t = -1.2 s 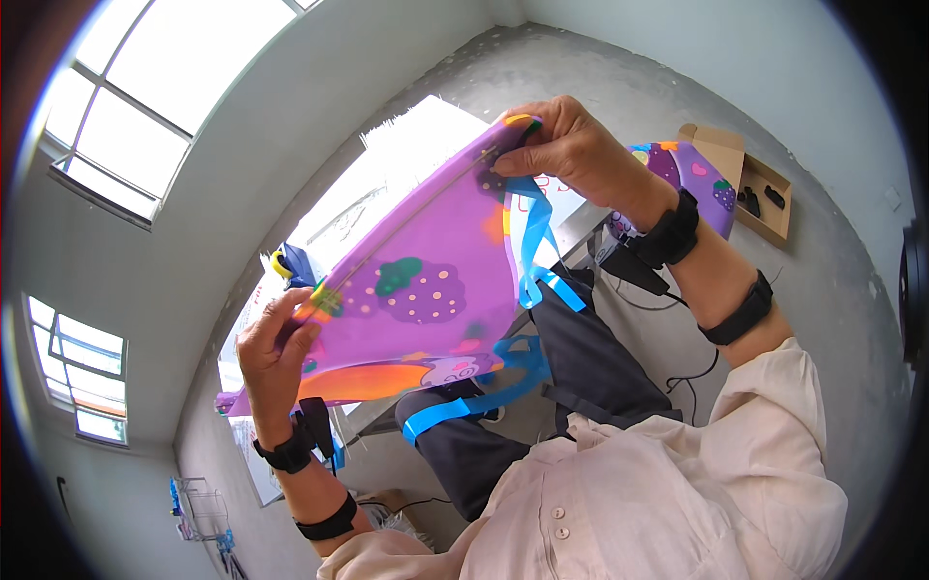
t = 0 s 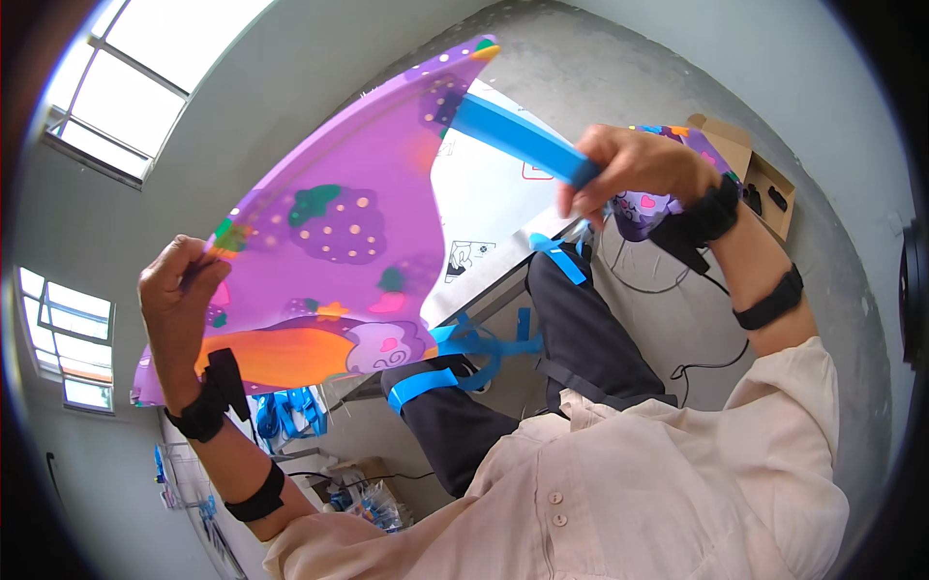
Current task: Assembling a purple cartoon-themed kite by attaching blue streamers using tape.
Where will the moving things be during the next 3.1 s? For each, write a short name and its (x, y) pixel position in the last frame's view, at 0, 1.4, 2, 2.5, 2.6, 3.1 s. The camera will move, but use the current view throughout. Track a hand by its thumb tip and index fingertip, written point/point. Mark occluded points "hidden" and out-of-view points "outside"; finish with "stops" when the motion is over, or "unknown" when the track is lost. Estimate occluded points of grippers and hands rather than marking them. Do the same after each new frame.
purple cartoon kite: (322, 268) (404, 247) (349, 259) (413, 213) (414, 203) (418, 156)
blue streamer: (544, 152) (565, 226) (548, 224) (586, 197) (593, 201) (583, 189)
left hand: (221, 264)/(207, 263) (283, 249)/(267, 246) (155, 288)/(154, 275) (291, 274)/(284, 272) (288, 267)/(284, 266) (215, 186)/(210, 190)
right hand: (585, 206)/(574, 207) (503, 87)/(516, 79) (543, 75)/(546, 80) (545, 24)/(539, 30) (545, 19)/(536, 23) outside

